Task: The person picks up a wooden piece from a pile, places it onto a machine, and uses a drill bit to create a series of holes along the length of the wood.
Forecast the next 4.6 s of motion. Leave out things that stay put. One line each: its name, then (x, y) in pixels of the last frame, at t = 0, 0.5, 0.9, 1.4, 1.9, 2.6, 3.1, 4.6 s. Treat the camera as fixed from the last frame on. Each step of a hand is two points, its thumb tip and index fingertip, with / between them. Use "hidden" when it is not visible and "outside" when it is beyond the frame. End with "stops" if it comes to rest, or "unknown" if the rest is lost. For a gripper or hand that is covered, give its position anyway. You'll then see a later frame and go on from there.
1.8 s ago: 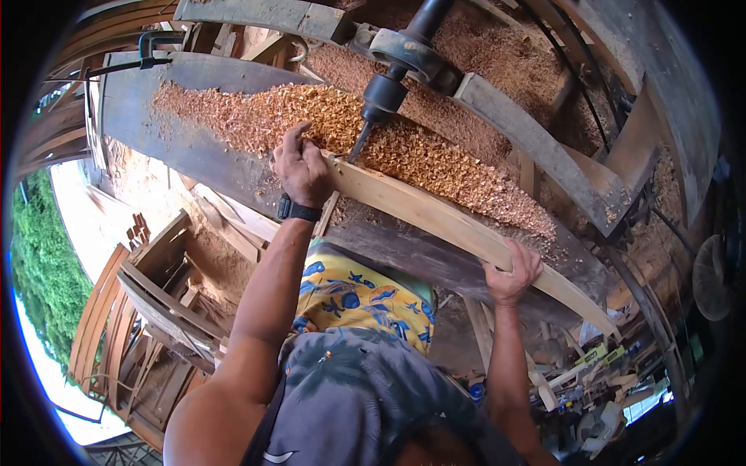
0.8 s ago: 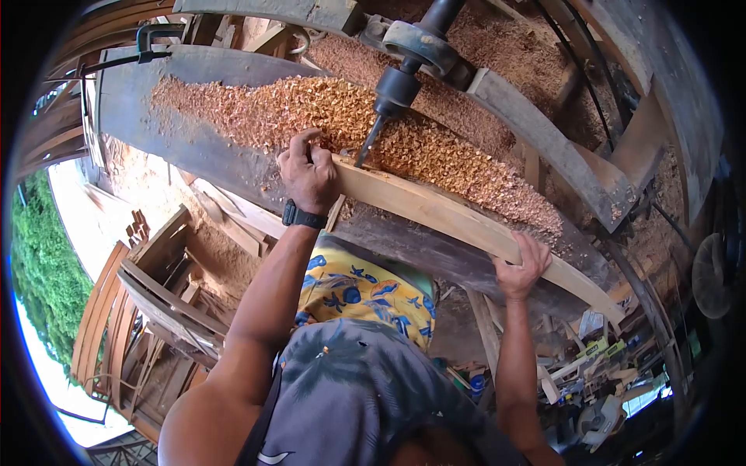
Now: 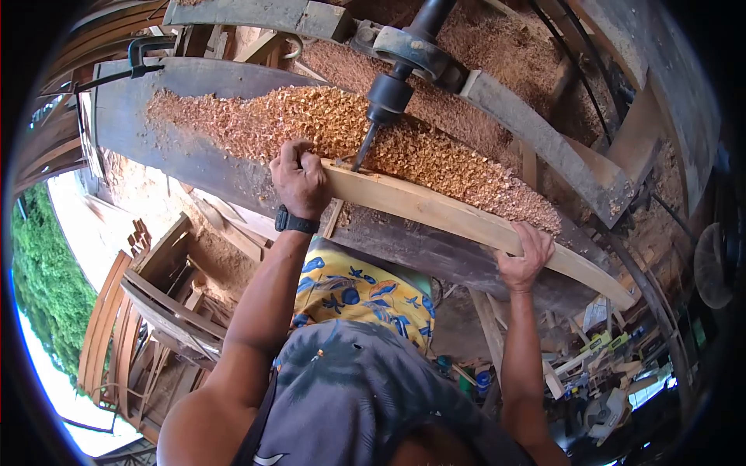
left hand: (306, 150)/(310, 139) (303, 163)/(307, 151) (308, 146)/(313, 137) (306, 144)/(313, 138) (305, 141)/(312, 133) (324, 146)/(326, 127) (300, 146)/(299, 143) (294, 140)/(298, 132)

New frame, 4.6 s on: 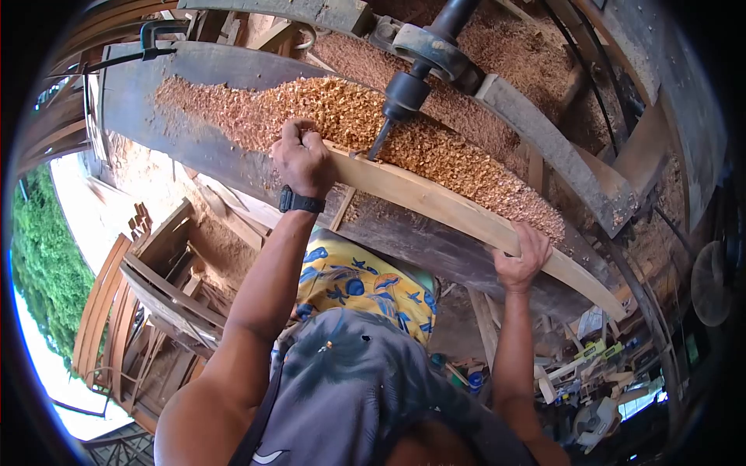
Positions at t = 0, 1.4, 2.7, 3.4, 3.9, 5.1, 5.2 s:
long pale wooden plank: (467, 218) (461, 220) (478, 233) (456, 221) (451, 248) (343, 199) (339, 201)
left hand: (306, 131)/(310, 123) (295, 154)/(299, 144) (331, 138)/(336, 125) (296, 116)/(298, 106) (276, 161)/(278, 163) (148, 94)/(149, 103) (152, 94)/(147, 100)
right hand: (497, 243)/(513, 219) (493, 243)/(508, 218) (498, 255)/(518, 235) (478, 243)/(501, 224) (472, 256)/(484, 239) (412, 240)/(434, 223) (414, 239)/(434, 222)

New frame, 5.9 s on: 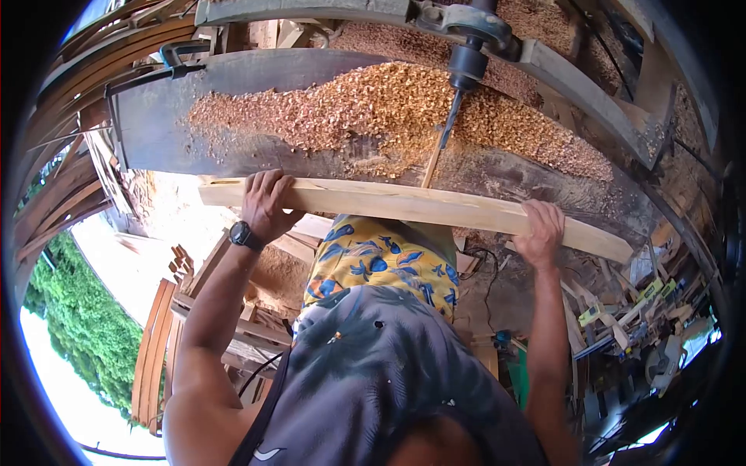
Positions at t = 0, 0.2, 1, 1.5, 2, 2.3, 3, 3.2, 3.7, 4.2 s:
long pale wooden plank: (410, 204) (408, 207) (426, 169) (429, 164) (428, 162) (428, 162) (445, 154) (442, 149) (440, 159) (436, 171)
left hand: (297, 205)/(292, 174) (298, 204)/(294, 171) (280, 146)/(282, 112) (303, 144)/(303, 111) (306, 144)/(307, 112) (307, 144)/(308, 113) (309, 143)/(309, 109) (314, 142)/(312, 106) (311, 137)/(308, 104) (300, 134)/(308, 104)
right hand: (520, 225)/(525, 203) (518, 233)/(524, 210) (511, 208)/(534, 188) (529, 206)/(555, 190) (531, 203)/(563, 184) (532, 202)/(564, 183) (541, 186)/(569, 172) (541, 180)/(571, 169) (530, 199)/(562, 191) (519, 215)/(549, 206)

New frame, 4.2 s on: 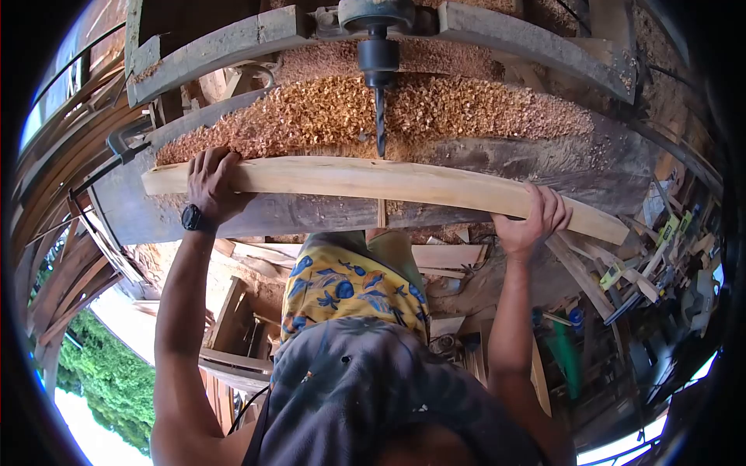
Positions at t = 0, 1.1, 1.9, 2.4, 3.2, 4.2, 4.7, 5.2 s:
long pale wooden plank: (382, 181) (378, 165) (377, 185) (372, 177) (374, 171) (380, 178) (369, 182) (370, 178)
left hand: (245, 181)/(239, 152) (250, 178)/(236, 154) (249, 183)/(236, 159) (241, 183)/(233, 158) (243, 183)/(233, 160) (246, 187)/(232, 165) stops
right hand: (495, 199)/(525, 180) (507, 172)/(534, 151) (489, 201)/(520, 187) (493, 188)/(520, 170) (497, 177)/(523, 156) (491, 185)/(522, 167) (488, 192)/(513, 175) (490, 188)/(513, 169)

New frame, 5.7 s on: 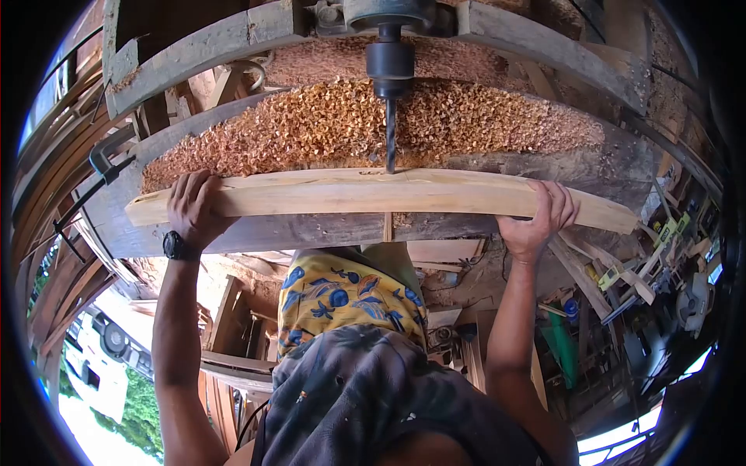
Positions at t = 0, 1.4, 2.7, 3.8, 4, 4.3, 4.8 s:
long pale wooden plank: (378, 191) (379, 203) (373, 191) (367, 192) (367, 208) (368, 202) (369, 190)
left hand: (230, 199)/(218, 176) (231, 210)/(217, 188) (224, 202)/(213, 184) (227, 204)/(211, 186) (227, 215)/(215, 198) (225, 213)/(214, 195) (223, 199)/(211, 181)
right hand: (502, 196)/(529, 178) (492, 208)/(522, 190) (496, 193)/(524, 171) (495, 191)/(524, 171) (488, 210)/(516, 192) (490, 202)/(518, 184) (496, 195)/(524, 174)

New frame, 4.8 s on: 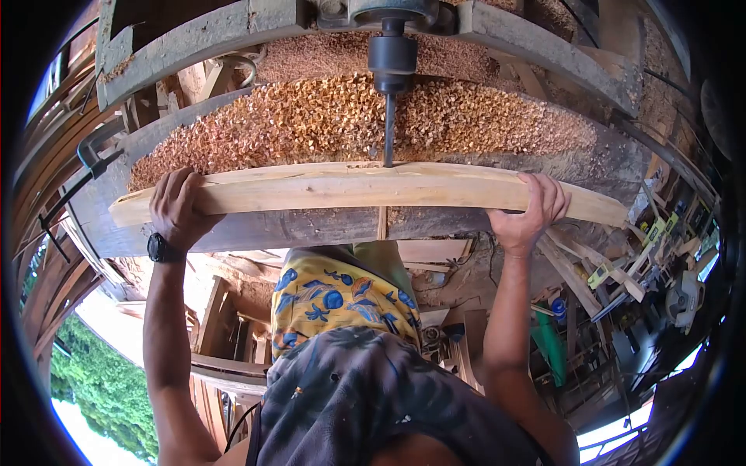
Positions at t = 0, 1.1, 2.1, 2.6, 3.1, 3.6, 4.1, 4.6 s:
left hand: (213, 195)/(201, 175) (213, 198)/(200, 174) (211, 196)/(200, 174) (213, 196)/(199, 172) (205, 186)/(196, 158) (211, 189)/(197, 161) (217, 189)/(199, 160) (216, 190)/(201, 157)
right hand: (491, 192)/(520, 171) (489, 192)/(517, 172) (487, 193)/(515, 174) (489, 190)/(517, 169) (485, 194)/(515, 175) (494, 180)/(521, 159) (515, 182)/(525, 149) (513, 190)/(520, 159)

